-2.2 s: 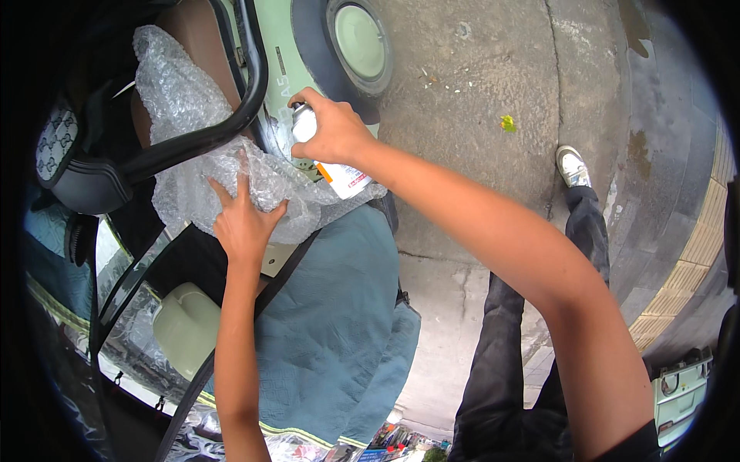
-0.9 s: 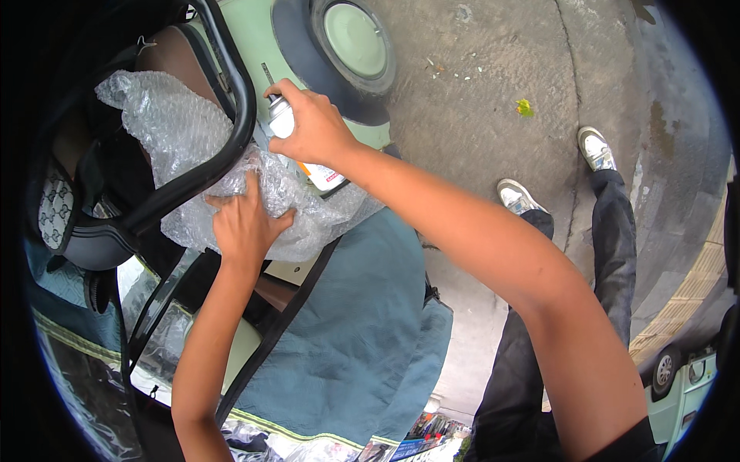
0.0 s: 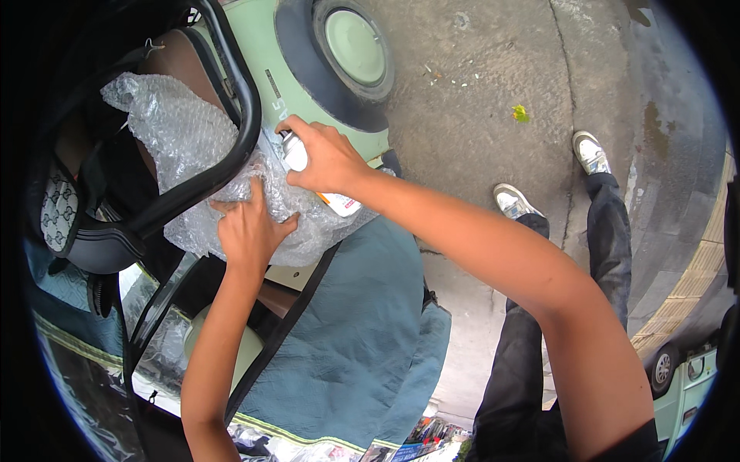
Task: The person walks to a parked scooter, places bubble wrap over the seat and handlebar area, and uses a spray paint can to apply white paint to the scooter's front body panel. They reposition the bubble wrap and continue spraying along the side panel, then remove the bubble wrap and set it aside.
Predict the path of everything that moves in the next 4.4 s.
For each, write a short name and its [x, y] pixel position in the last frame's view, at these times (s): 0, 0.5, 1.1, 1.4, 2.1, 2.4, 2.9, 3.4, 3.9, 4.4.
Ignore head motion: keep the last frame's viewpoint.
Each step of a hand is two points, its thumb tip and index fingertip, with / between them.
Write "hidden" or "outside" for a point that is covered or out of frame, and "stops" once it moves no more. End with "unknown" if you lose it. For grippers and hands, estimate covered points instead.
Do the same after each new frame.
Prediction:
white spray paint can: [318, 174] [309, 144] [355, 208] [326, 194] [372, 219] [382, 216] [365, 229] [357, 230] [363, 218] [389, 197]
clear bubble wrap sheet: [220, 179] [221, 176] [224, 177] [225, 180] [233, 184] stops
right hand: [293, 177]/[284, 130] [281, 142]/[281, 92] [334, 208]/[319, 168] [315, 199]/[299, 158] [352, 212]/[357, 177] [363, 204]/[369, 172] [345, 223]/[346, 186] [338, 226]/[338, 189] [347, 208]/[350, 174] [371, 189]/[378, 161]

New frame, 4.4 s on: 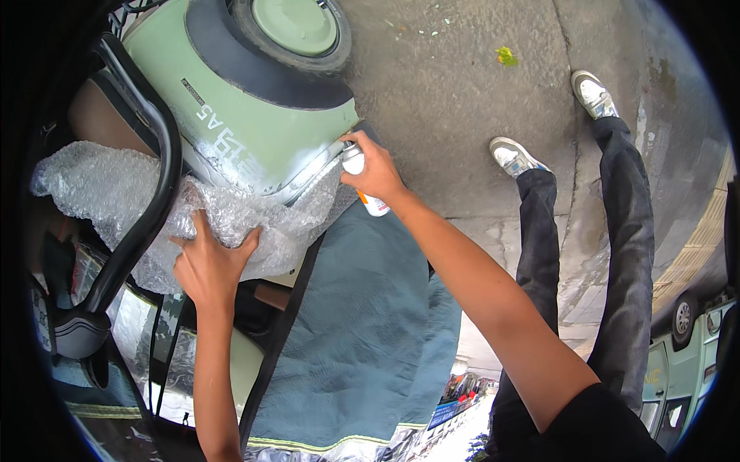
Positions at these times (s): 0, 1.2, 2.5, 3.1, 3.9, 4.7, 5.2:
white spray paint can: [364, 179] [368, 178] [341, 222] [301, 247] [341, 233] [356, 216] [346, 221]
right hand: [343, 174]/[344, 141] [348, 176]/[344, 144] [317, 214]/[317, 176] [275, 243]/[271, 194] [318, 234]/[307, 193] [334, 215]/[322, 177] [324, 221]/[310, 183]

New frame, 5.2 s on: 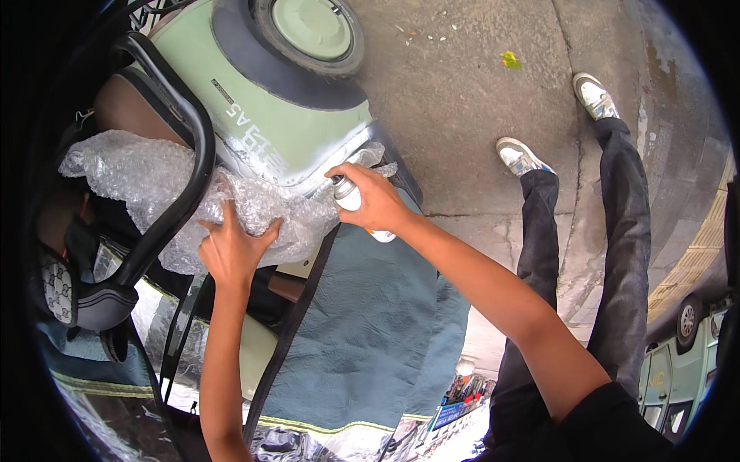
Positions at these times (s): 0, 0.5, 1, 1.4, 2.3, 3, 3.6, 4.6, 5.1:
white spray paint can: [362, 210] [374, 213] [343, 223] [422, 225] [416, 216] [316, 170] [410, 189] [465, 183] [482, 187]
clear bubble wrap sheet: [217, 200] [220, 200] [219, 203] [225, 215] [236, 227] [207, 206] [237, 223] [308, 216] [339, 193]
left hand: [272, 222]/[223, 197] [274, 222]/[225, 194] [269, 226]/[222, 194] [261, 256]/[222, 217] [294, 231]/[243, 224] [269, 221]/[215, 209] [292, 220]/[230, 220] [316, 181]/[314, 198] [369, 168]/[357, 187]
right hand: [341, 210]/[330, 175] [348, 210]/[346, 170] [315, 219]/[318, 171] [398, 216]/[404, 178] [394, 213]/[396, 169] [283, 176]/[283, 121] [381, 183]/[389, 133] [444, 175]/[448, 133] [465, 180]/[468, 142]

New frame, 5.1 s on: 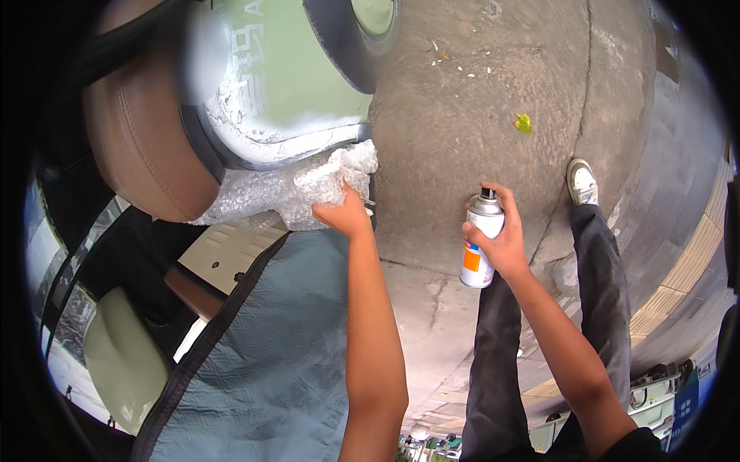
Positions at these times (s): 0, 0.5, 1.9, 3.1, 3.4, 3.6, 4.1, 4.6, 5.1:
white spray paint can: [481, 238] [477, 232] [474, 229] [479, 218] [486, 221] [481, 217] [478, 221] [393, 236] [396, 231]
clear bubble wrap sheet: [289, 191] [278, 185] [270, 194] [293, 180] [298, 175] [297, 177] [292, 181] [288, 199] [308, 197]
left hand: [337, 174]/[312, 191] [312, 164]/[280, 171] [288, 181]/[272, 173] [352, 154]/[338, 162] [342, 155]/[329, 152] [341, 150]/[328, 146] [359, 189]/[341, 192] [367, 235]/[355, 210] [255, 201]/[256, 203]
right hand: [464, 224]/[482, 184] [459, 218]/[478, 178] [459, 210]/[482, 173] [468, 200]/[491, 168] [474, 202]/[497, 170] [469, 198]/[492, 166] [464, 204]/[488, 169] [371, 242]/[362, 190] [373, 238]/[362, 180]

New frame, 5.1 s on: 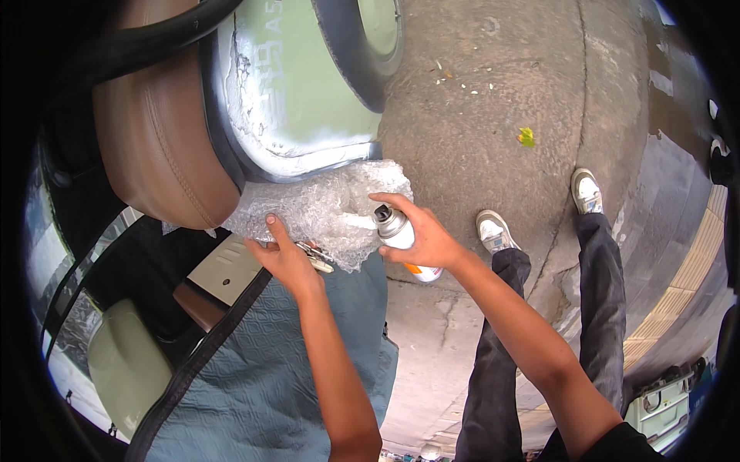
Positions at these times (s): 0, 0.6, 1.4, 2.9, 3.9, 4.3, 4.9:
white spray paint can: [406, 243] [419, 233] [415, 225] [648, 222] hidden hidden hidden
clear bubble wrap sheet: [318, 210] [316, 203] [327, 204] [558, 146] [663, 348] [679, 382] hidden
bunch of keys: [314, 256] hidden hidden [533, 272] [565, 427] outside hidden
left hand: [265, 214]/[265, 217] [332, 182]/[335, 200] [348, 181]/[337, 176] [509, 218]/[523, 227] [594, 378]/[580, 392] [595, 434]/[585, 436] unknown
right hand: [383, 250]/[371, 193] [395, 239]/[390, 184] [393, 227]/[393, 175] [628, 219]/[633, 144] unknown

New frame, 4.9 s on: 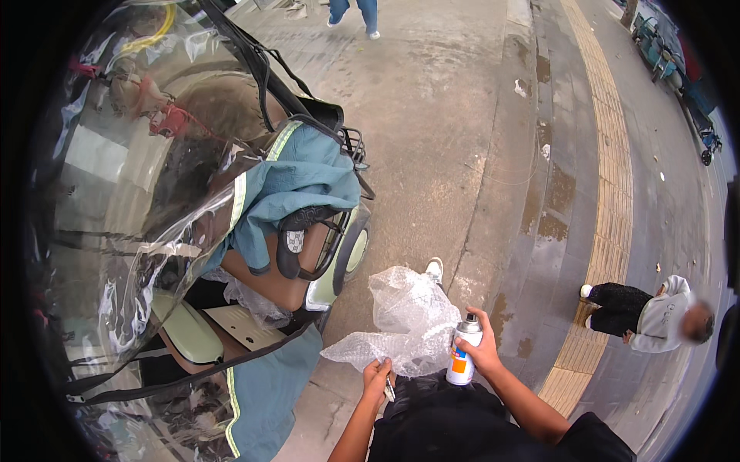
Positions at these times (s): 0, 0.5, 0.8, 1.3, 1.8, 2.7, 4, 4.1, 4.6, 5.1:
white spray paint can: [465, 351] [507, 145] [463, 74] [411, 46] [368, 38] [337, 73] [201, 209] [204, 218] [207, 249] [204, 261]
clear bubble wrap sheet: [405, 326] [434, 145] [411, 94] [396, 91] [374, 80] [334, 104] [219, 233] [229, 242] [245, 271] [232, 262]
bunch of keys: [388, 389] [433, 194] [431, 130] [404, 97] [387, 84] [377, 110] [331, 223] [338, 215] [312, 153] hidden
teal and clear canopy door flap: hidden hidden hidden hidden hidden [278, 238] [363, 256] [373, 248] [328, 245] [376, 53]
left hand: [391, 357]/[392, 365] [430, 159]/[435, 175] [419, 106]/[426, 110] [402, 90]/[411, 97] [391, 87]/[407, 92] [357, 123]/[362, 119] [344, 228]/[353, 222] [350, 224]/[355, 223] [329, 166]/[329, 162] [358, 7]/[354, 8]
right hand: [456, 341]/[469, 311] [498, 128]/[508, 111] [451, 64]/[451, 52] [395, 41]/[383, 40] [365, 44]/[355, 44] [332, 78]/[313, 76] [203, 214]/[197, 228] [205, 226]/[199, 241] [211, 256]/[211, 273] [209, 262]/[212, 279]

